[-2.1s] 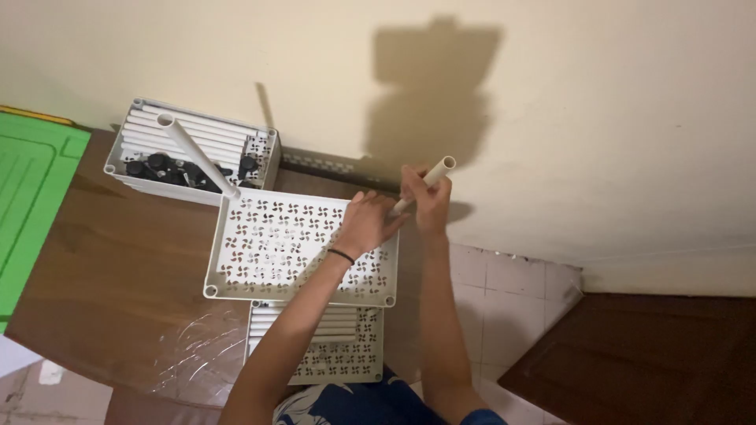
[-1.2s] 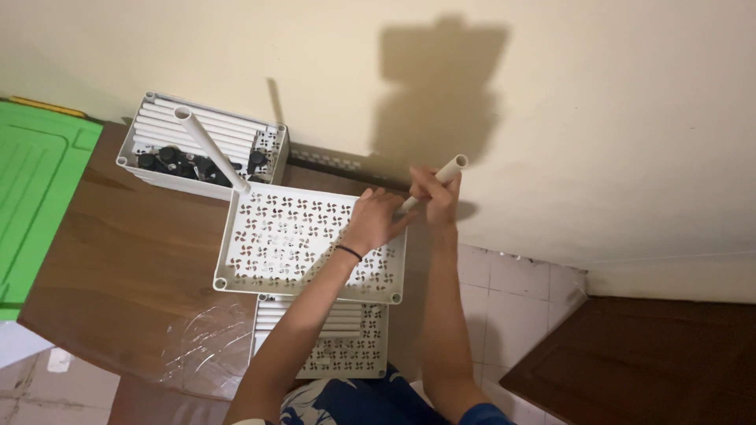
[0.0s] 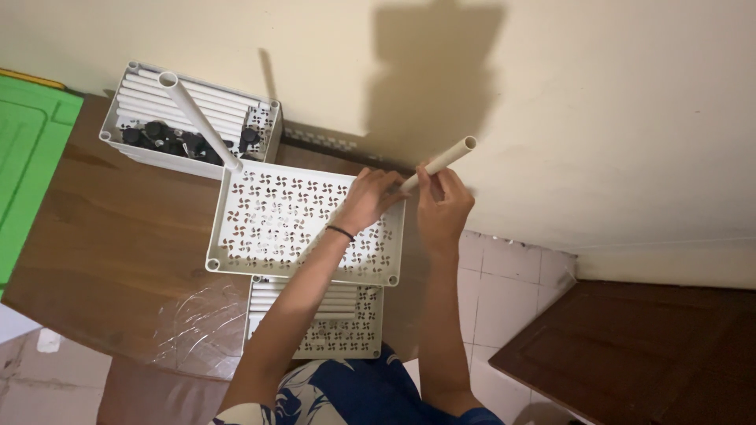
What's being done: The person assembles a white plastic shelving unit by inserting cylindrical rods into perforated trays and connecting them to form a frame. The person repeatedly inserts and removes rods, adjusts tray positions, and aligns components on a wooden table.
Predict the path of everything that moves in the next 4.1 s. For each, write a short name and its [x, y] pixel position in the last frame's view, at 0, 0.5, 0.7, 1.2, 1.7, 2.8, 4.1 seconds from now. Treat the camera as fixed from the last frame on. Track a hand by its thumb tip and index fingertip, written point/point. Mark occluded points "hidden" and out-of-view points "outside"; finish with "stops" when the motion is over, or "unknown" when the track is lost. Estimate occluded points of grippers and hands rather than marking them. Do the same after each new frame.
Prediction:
white plastic rod: [437, 164] [434, 167] [439, 164] [443, 207] [345, 287] [308, 308] [306, 314]
left hand: [407, 195]/[400, 184] [401, 193]/[403, 181] [403, 194]/[403, 180] [364, 210]/[357, 195] [276, 291]/[263, 280] [269, 319]/[253, 308] [265, 323]/[245, 307]
right hand: [420, 171]/[425, 165] [416, 170]/[432, 166] [425, 173]/[440, 152] [461, 224]/[563, 214] [428, 290]/[427, 276] [355, 312]/[361, 303] [347, 316]/[354, 301]

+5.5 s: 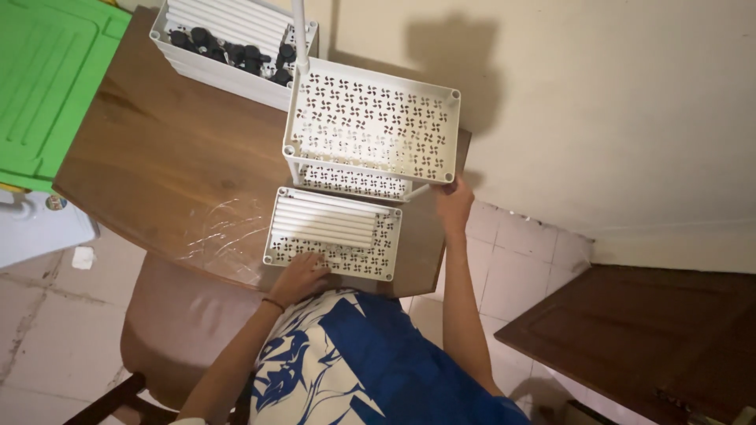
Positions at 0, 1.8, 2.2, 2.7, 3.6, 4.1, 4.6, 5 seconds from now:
two-tier white shelf frame: [372, 128] [403, 144] stops
perforated tray holding rods: [333, 234] [215, 192] [235, 228] [235, 233] [241, 233] [245, 230] [211, 226] [196, 211]
empty perforated white tray: hidden [291, 240] [309, 244] [259, 229] hidden hidden hidden hidden
left hand: [326, 282]/[328, 270] [227, 240]/[239, 227] [241, 278]/[255, 263] [239, 280]/[252, 268] [243, 282]/[256, 270] [195, 237]/[180, 221] [147, 241]/[145, 236] [146, 248]/[146, 246]
right hand: [433, 181]/[441, 170] [426, 214]/[430, 209] [322, 254]/[327, 241] [312, 243]/[309, 245] [316, 245]/[313, 246] [315, 245]/[316, 240] [284, 252]/[291, 228] [281, 219]/[289, 209]

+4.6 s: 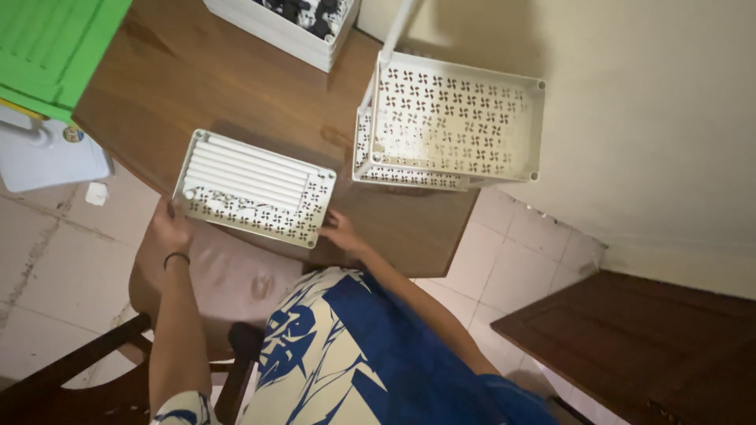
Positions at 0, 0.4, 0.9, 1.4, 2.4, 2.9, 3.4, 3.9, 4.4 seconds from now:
white plastic rod: [400, 22] [400, 22] [400, 22] [400, 22] [400, 22] [395, 89] [396, 108] [396, 112] [395, 119]
two-tier white shelf frame: [454, 122] [454, 122] [454, 122] [448, 119] [449, 146] [452, 177] [451, 192] stops
perforated tray holding rods: [254, 189] [238, 171] [239, 147] [247, 157] stops
left hand: [178, 198]/[177, 193] [177, 205]/[177, 203] [199, 195]/[192, 192] [230, 163]/[199, 153] [398, 87]/[381, 105] [393, 121]/[387, 131] [392, 139]/[391, 137] [390, 145]/[385, 155] [400, 153]/[398, 144]
right hand: [312, 223]/[319, 200] [311, 189]/[318, 180] [330, 185]/[344, 171] [354, 160]/[358, 164] [400, 159]/[391, 144] [376, 88]/[380, 72] [379, 77]/[382, 115] [375, 85]/[381, 123] [367, 108]/[394, 135]

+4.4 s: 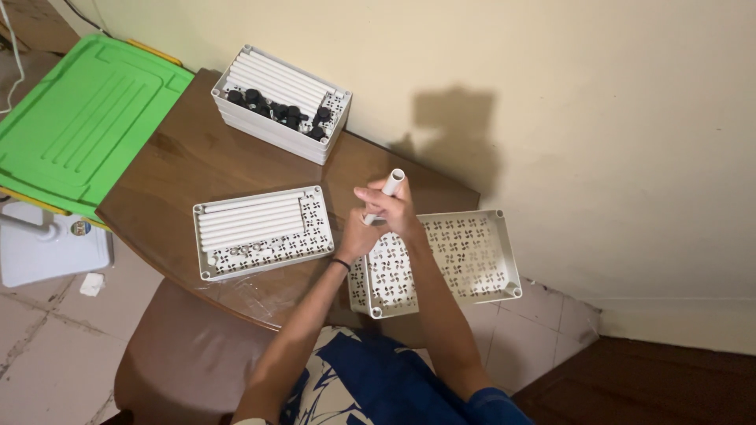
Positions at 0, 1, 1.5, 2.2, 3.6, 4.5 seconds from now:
white plastic rod: [384, 197] [387, 194] [383, 195] [388, 201] [386, 211] [381, 219]
two-tier white shelf frame: [439, 262] [439, 263] [433, 268] [441, 270] [438, 283] [436, 287]
left hand: [391, 224]/[389, 216] [386, 226]/[380, 216] [387, 232]/[377, 211] [379, 234]/[373, 231] [378, 240]/[380, 211] [373, 242]/[368, 224]
right hand: [362, 189]/[384, 209] [373, 170]/[372, 199] [357, 191]/[377, 214] [374, 180]/[371, 204] [391, 257]/[405, 232] [382, 279]/[398, 250]

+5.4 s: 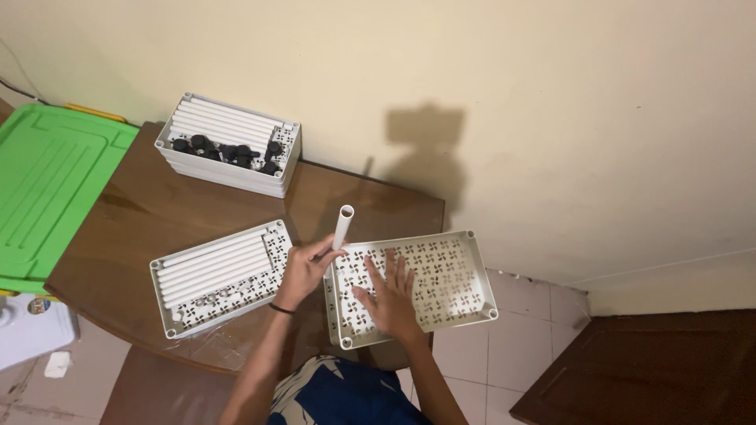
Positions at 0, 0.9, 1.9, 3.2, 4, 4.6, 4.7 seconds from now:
white plastic rod: [341, 231] [346, 227] [293, 210] [305, 272] [357, 277] [379, 286] [370, 286]
two-tier white shelf frame: [412, 289] [413, 288] [411, 287] [411, 178] [418, 185] stops
perforated tray holding rods: [224, 279] [224, 279] [224, 279] [224, 279] [232, 265] [283, 269] [297, 273]
left hand: [342, 254]/[341, 232] [341, 256]/[345, 233] [311, 254]/[296, 235] [283, 307]/[281, 292] [287, 296]/[287, 277] [322, 308]/[333, 295] [336, 308]/[347, 300]
right hand: [355, 290]/[368, 258] [357, 290]/[370, 258] [382, 331]/[389, 280] [390, 208]/[391, 182] [405, 283]/[398, 284] [426, 293]/[421, 294] [417, 288]/[413, 288]

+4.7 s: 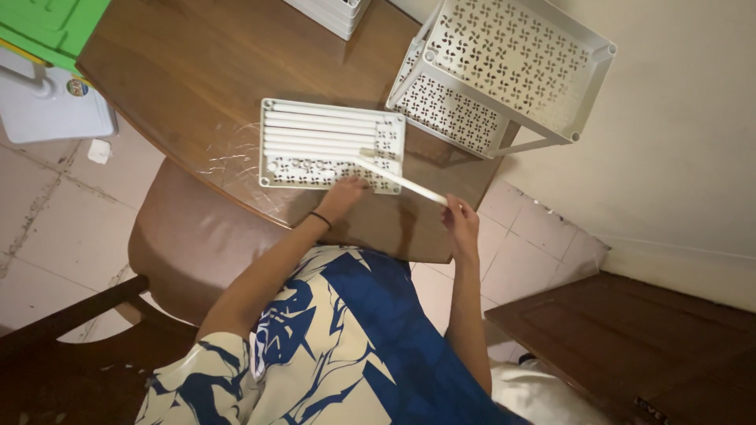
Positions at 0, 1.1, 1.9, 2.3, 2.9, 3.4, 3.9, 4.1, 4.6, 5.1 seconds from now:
white plastic rod: [403, 182] [366, 168] [342, 166] [337, 163] [334, 164] [334, 164] hidden hidden hidden hidden
two-tier white shelf frame: [508, 73] [508, 73] [508, 73] [508, 73] [508, 73] [508, 73] [508, 73] [508, 73] [514, 69] [489, 103]
perforated tray holding rods: [332, 145] [339, 147] [342, 145] [342, 145] [342, 145] [339, 148] [315, 140] [284, 131] [273, 124] [275, 121]
left hand: [358, 195]/[371, 190] [317, 185]/[315, 170] [270, 172]/[267, 154] [287, 175]/[287, 159] [325, 182]/[324, 161] [331, 191]/[325, 162] [344, 205]/[350, 170] [345, 199]/[358, 178] [337, 191]/[343, 174] [388, 154]/[372, 109]
right hand: [451, 198]/[446, 197] [413, 179]/[411, 173] [383, 176]/[386, 169] [374, 171]/[379, 157] [378, 173]/[381, 160] [407, 175]/[417, 163] [369, 178]/[375, 161] [362, 173]/[368, 157] [497, 100]/[484, 96] [471, 147]/[458, 144]

